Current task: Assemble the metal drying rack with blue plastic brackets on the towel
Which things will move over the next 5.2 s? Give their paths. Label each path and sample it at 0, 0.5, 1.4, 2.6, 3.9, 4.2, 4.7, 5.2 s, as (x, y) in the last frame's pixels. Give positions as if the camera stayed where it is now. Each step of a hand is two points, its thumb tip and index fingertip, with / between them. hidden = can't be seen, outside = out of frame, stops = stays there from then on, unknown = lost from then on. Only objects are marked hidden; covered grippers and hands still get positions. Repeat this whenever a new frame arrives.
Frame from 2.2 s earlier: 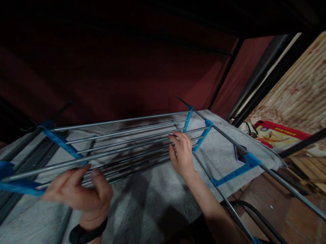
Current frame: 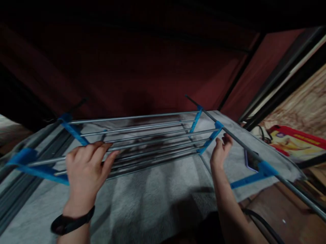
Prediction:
metal drying rack with blue brackets: (150, 152) (157, 149) (150, 152) (152, 153) (149, 153) (148, 153) (147, 152) (152, 151)
left hand: (116, 153)/(112, 146) (115, 153)/(109, 152) (143, 161)/(144, 153) (140, 162)/(132, 161) (136, 161)/(135, 159) (123, 154)/(120, 146) (119, 152)/(119, 149) (116, 152)/(114, 149)
right hand: (219, 139)/(224, 134) (211, 139)/(220, 128) (204, 143)/(209, 139) (203, 145)/(211, 140) (202, 142)/(209, 139) (202, 142)/(209, 139) (202, 142)/(208, 139) (202, 139)/(206, 138)

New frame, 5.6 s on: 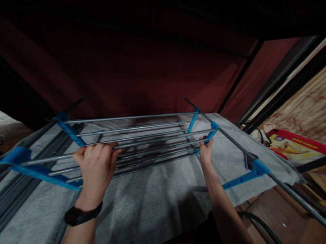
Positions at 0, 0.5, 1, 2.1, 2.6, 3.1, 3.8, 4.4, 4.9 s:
metal drying rack with blue brackets: (150, 149) (153, 147) (151, 145) (153, 144) (154, 145) (152, 145) (150, 146) (142, 148) (140, 149)
right hand: (201, 138)/(204, 138) (203, 139)/(206, 139) (202, 137)/(205, 137) (204, 141)/(208, 132) (207, 138)/(208, 133) (206, 137)/(208, 134) (206, 139)/(207, 133) (205, 140)/(208, 133) (185, 140)/(185, 130)

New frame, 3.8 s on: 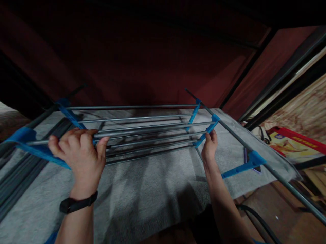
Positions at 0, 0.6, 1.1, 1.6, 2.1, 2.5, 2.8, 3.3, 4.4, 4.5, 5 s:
metal drying rack with blue brackets: (150, 139) (143, 141) (140, 142) (141, 143) (140, 144) (139, 142) (141, 142) (143, 141) stops
left hand: (109, 139)/(97, 131) (110, 141)/(109, 131) (106, 140)/(103, 135) (106, 140)/(103, 133) (109, 140)/(109, 133) (109, 140)/(109, 135) (109, 141)/(108, 133) (110, 140)/(111, 134) (103, 142)/(99, 129) stops
right hand: (207, 134)/(209, 128) (207, 135)/(211, 128) (186, 135)/(187, 124) (185, 134)/(185, 124) stops

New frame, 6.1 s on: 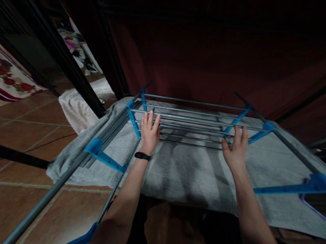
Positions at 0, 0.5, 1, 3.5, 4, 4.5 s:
metal drying rack with blue brackets: (188, 129) (190, 129) (188, 129) hidden (184, 123) (183, 122)
left hand: (156, 128)/(160, 115) (158, 135)/(164, 122) (139, 129)/(133, 123) unknown
right hand: (224, 141)/(236, 127) (232, 151)/(244, 148) (233, 148)/(240, 145) unknown

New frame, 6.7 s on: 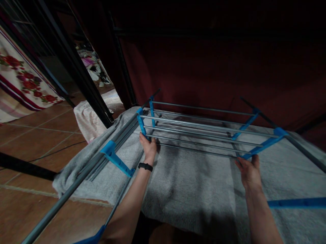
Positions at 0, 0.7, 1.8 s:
left hand: (153, 139)/(143, 133) (163, 149)/(164, 138) (144, 162)/(141, 158)
right hand: (241, 160)/(251, 153) (203, 172)/(205, 162) (241, 166)/(240, 167)

